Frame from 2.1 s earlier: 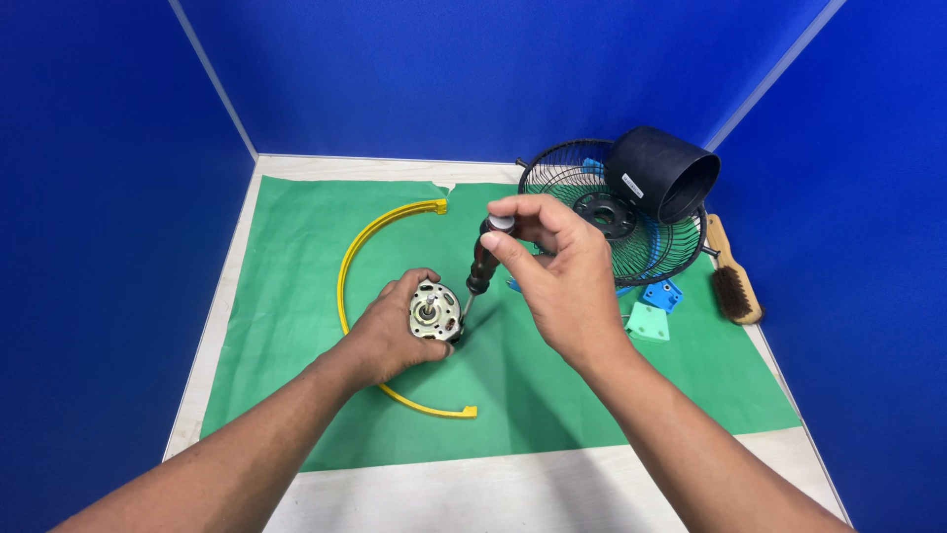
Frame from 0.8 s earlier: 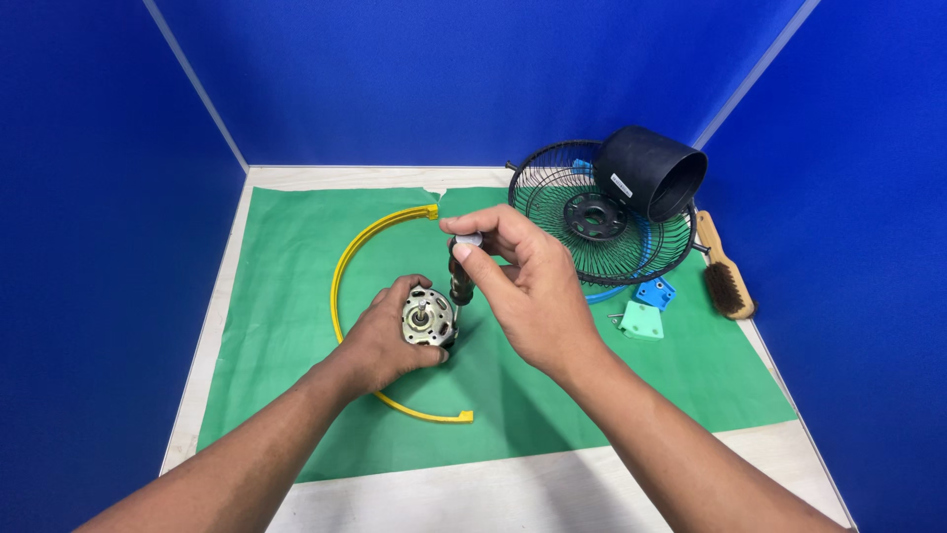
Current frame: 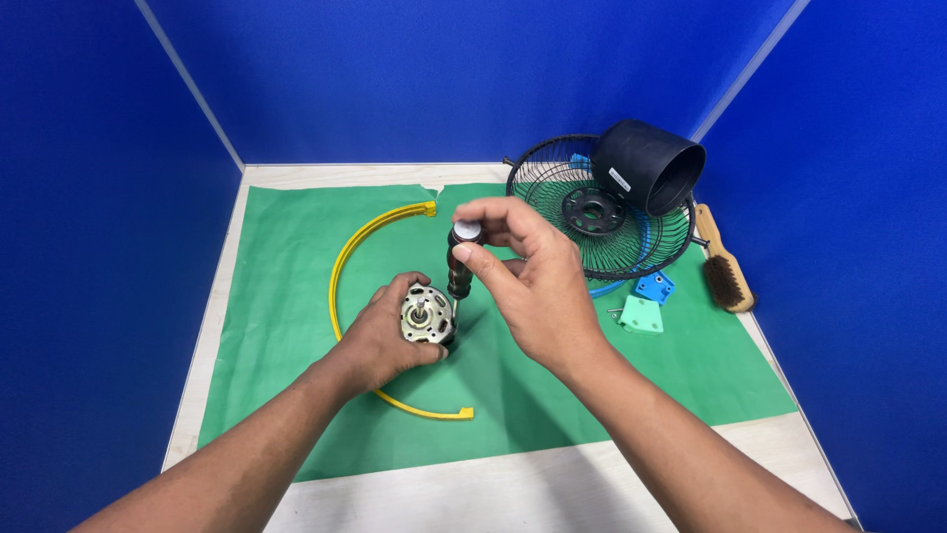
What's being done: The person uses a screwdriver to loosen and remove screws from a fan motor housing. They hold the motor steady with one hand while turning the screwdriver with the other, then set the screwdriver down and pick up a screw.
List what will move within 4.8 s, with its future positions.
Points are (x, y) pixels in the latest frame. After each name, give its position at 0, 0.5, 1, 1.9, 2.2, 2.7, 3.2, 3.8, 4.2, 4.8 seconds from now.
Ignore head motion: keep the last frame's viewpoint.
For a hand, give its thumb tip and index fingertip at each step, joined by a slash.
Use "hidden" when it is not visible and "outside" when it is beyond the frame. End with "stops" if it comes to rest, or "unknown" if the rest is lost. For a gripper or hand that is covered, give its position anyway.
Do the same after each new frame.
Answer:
small silver fan motor: (426, 315) (426, 315) (428, 316) (364, 335) (362, 336) (360, 336) (360, 330) (360, 333) (359, 334) (368, 322)
red and black screwdriver: (460, 272) (465, 274) (475, 271) (403, 266) (397, 274) (382, 268) (379, 261) (377, 260) (373, 254) (396, 259)
left hand: (442, 357)/(425, 281) (441, 357)/(424, 282) (440, 359)/(424, 280) (398, 364)/(339, 303) (396, 366)/(335, 304) (390, 366)/(329, 304) (392, 361)/(331, 302) (392, 361)/(330, 302) (392, 364)/(331, 302) (397, 351)/(339, 289)
right hand: (460, 251)/(458, 221) (461, 253)/(464, 225) (475, 248)/(476, 227) (392, 239)/(388, 205) (381, 257)/(372, 217) (370, 273)/(357, 228) (369, 274)/(356, 228) (361, 268)/(360, 235) (364, 257)/(352, 226) (380, 255)/(371, 217)

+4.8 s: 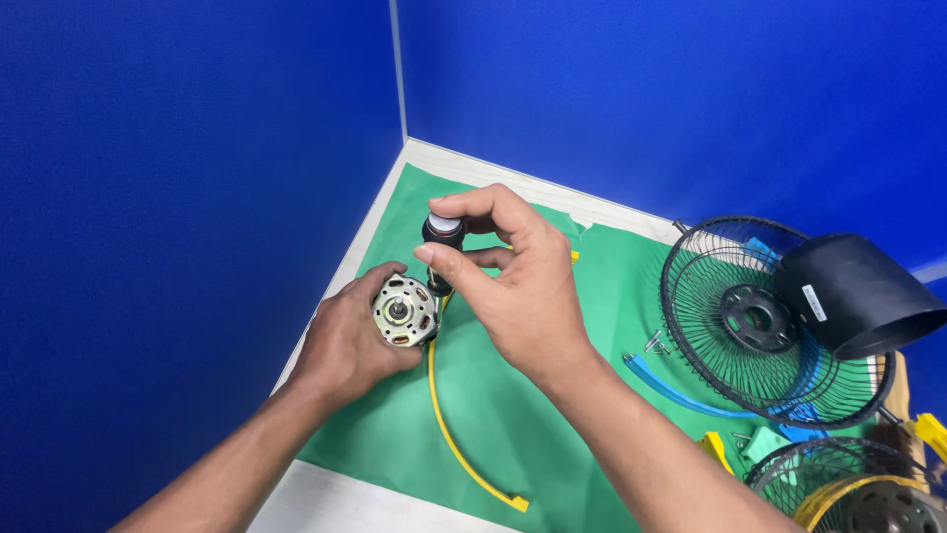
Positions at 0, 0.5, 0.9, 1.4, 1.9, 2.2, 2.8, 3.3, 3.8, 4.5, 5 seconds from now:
small silver fan motor: (405, 311) (480, 327) (490, 336) (490, 341) stops
red and black screwdriver: (441, 264) (525, 291) (539, 311) (536, 319) (527, 319) (534, 320) (541, 322) (552, 331) (536, 317) (543, 313) (574, 327)
left hand: (417, 354)/(397, 268) (480, 370)/(481, 283) (482, 381)/(494, 294) (479, 388)/(499, 300) (471, 386)/(500, 301) stops
right hand: (426, 252)/(436, 210) (515, 270)/(533, 232) (529, 295)/(554, 258) (529, 294)/(553, 264) (538, 295)/(548, 259) (553, 299)/(564, 257) (563, 297)/(571, 261) (563, 295)/(580, 267) (549, 296)/(569, 251) (572, 292)/(586, 245) (592, 289)/(609, 238)

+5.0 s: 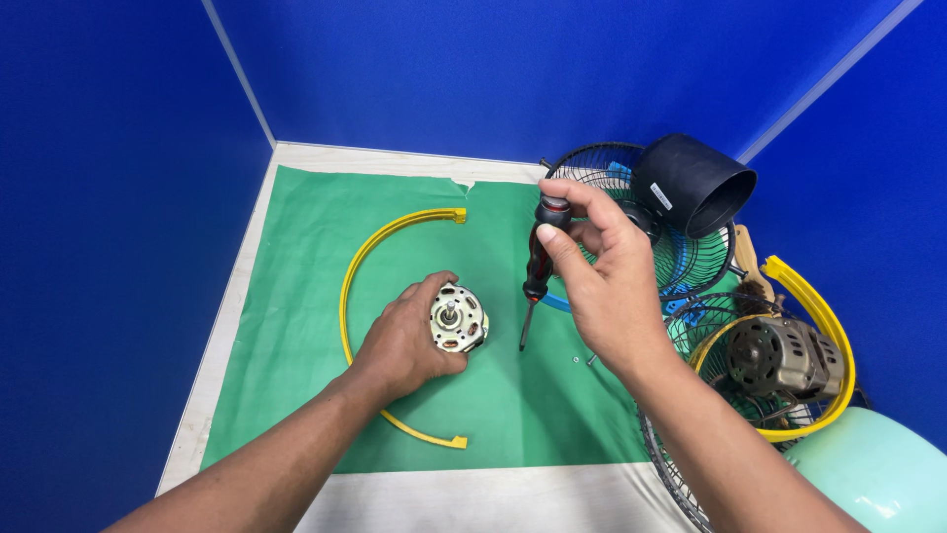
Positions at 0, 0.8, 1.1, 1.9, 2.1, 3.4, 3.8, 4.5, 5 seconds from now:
red and black screwdriver: (539, 269) (535, 315) (559, 352) (557, 353) (557, 353) (543, 356) (574, 311) (657, 303) (672, 297)
black-handled screwdriver: hidden hidden (803, 433) (803, 433) hidden hidden (646, 405) (690, 382) (703, 365)
right hand: (542, 235)/(541, 189) (515, 276)/(514, 243) (530, 305)/(517, 277) (597, 282)/(605, 262) (657, 292)/(674, 267) (535, 338)/(522, 320) (562, 297)/(565, 278) (659, 278)/(663, 269) (679, 277)/(685, 265)

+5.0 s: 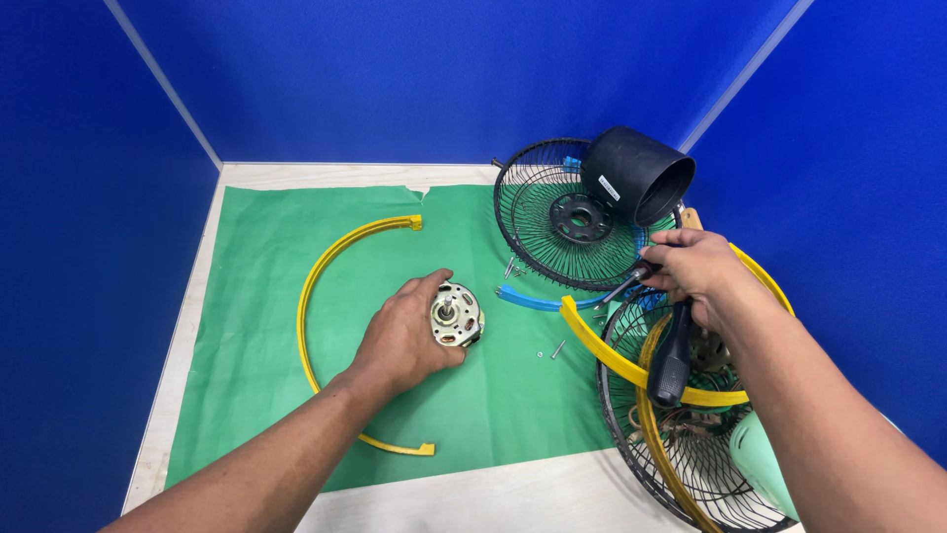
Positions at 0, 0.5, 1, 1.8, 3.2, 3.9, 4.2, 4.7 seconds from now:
red and black screwdriver: (641, 274) (610, 256) (612, 247) (612, 247) (595, 251) (586, 242) (545, 220) (528, 245)
black-handled screwdriver: (676, 333) (669, 311) (551, 383) (549, 375) (529, 349) stops
black cylindrical motor cover: (638, 176) (638, 176) (638, 176) (638, 176) (638, 176) (638, 176) (593, 161) (574, 159)
right hand: (645, 254)/(650, 242) (637, 243)/(633, 234) (519, 273)/(491, 242) (514, 340)/(510, 300) (587, 241)/(587, 244) (575, 235)/(584, 231) (542, 266)/(556, 227) (511, 235)/(506, 226)

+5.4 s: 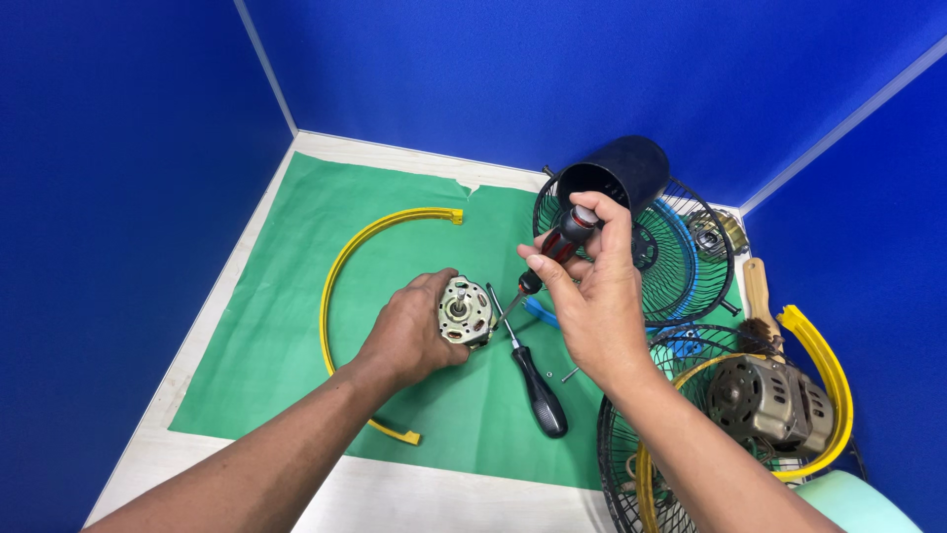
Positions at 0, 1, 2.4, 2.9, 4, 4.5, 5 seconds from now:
red and black screwdriver: (545, 264) (518, 272) (519, 281) (514, 282) (520, 271) (518, 272) (517, 228)
right hand: (536, 258)/(574, 198) (519, 264)/(523, 208) (521, 251)/(516, 222) (517, 252)/(517, 213) (525, 243)/(518, 211) (512, 257)/(514, 205) (528, 211)/(534, 163)

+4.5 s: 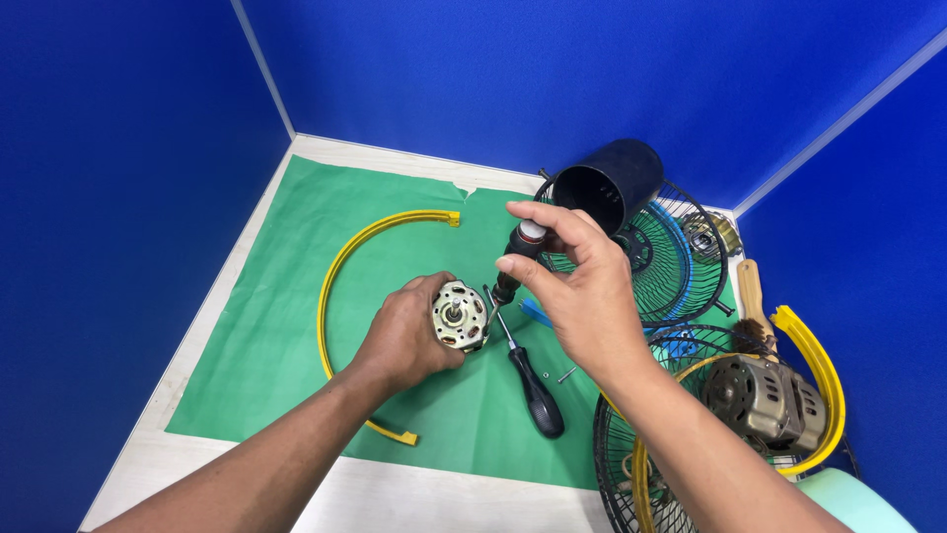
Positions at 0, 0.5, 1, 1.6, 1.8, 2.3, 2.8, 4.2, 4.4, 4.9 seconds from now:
red and black screwdriver: (511, 275) (512, 232) (507, 231) (503, 233) (502, 234) (500, 234) (497, 235) (494, 233) (498, 234) (488, 237)
right hand: (507, 261)/(509, 209) (523, 215)/(528, 168) (514, 219)/(521, 170) (510, 220)/(519, 169) (510, 222)/(518, 170) (507, 220)/(513, 170) (504, 221)/(508, 172) (499, 203)/(490, 169) (496, 208)/(495, 168) (487, 202)/(481, 174)

